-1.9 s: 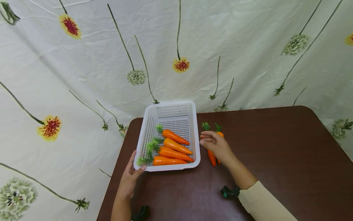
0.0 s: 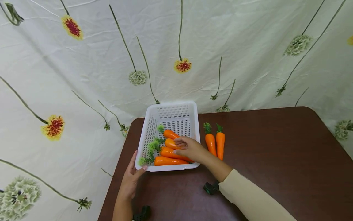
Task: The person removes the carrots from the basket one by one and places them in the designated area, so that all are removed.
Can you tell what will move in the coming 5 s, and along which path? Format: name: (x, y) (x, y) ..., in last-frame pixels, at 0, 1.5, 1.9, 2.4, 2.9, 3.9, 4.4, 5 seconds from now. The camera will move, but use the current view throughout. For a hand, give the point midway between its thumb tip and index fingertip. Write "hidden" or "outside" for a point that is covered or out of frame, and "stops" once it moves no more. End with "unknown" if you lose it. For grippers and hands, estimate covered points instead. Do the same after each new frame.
orange toy carrot with green top: (173, 154) (173, 154) (173, 154) (173, 154) (172, 154) (172, 146) (173, 143) (175, 140)
right hand: (167, 145) (160, 154) (159, 153) (163, 151) (164, 149) (165, 140) (164, 137) (168, 134)

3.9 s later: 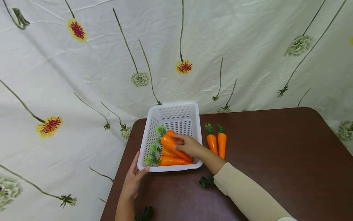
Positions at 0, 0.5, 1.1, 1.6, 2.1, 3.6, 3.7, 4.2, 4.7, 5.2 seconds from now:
orange toy carrot with green top: (174, 147) (174, 143) (176, 140) (189, 137) (203, 135) (232, 144) stops
right hand: (166, 141) (166, 138) (169, 135) (182, 132) (197, 130) (228, 138) (229, 139) stops

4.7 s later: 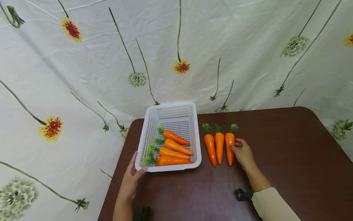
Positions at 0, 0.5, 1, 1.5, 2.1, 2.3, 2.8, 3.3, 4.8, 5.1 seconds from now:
right hand: (226, 142) (227, 141) (227, 137) (221, 136) (211, 137) (207, 138) (199, 140) (190, 143) (163, 152) (161, 155)

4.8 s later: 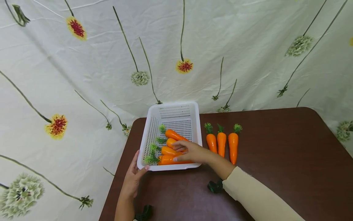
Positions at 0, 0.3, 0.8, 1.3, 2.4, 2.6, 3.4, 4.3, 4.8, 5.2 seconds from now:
orange toy carrot with green top: (173, 160) (173, 160) (173, 160) (172, 160) (171, 160) (172, 159) (172, 155) (174, 146) (178, 143) (187, 139)
right hand: (165, 151) (163, 154) (161, 157) (161, 157) (161, 158) (162, 157) (162, 152) (164, 143) (170, 139) (179, 134)

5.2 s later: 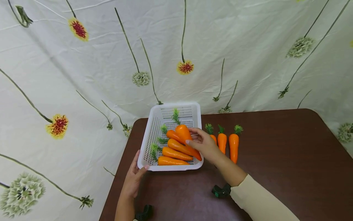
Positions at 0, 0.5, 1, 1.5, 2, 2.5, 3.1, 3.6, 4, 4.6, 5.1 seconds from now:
orange toy carrot with green top: (188, 140) (206, 136) (217, 138) (226, 141) (235, 142) (240, 146) stops
right hand: (179, 135) (198, 130) (212, 131) (222, 133) (232, 135) (238, 140) (237, 143) (236, 143) (237, 143) stops

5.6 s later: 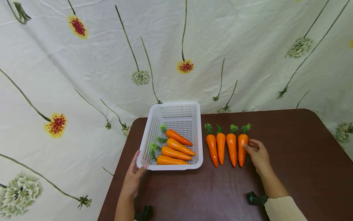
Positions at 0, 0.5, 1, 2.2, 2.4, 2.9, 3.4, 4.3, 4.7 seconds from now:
right hand: (240, 141) (236, 137) (224, 138) (200, 145) (196, 146) (183, 149) (174, 149) (163, 153) (160, 157)

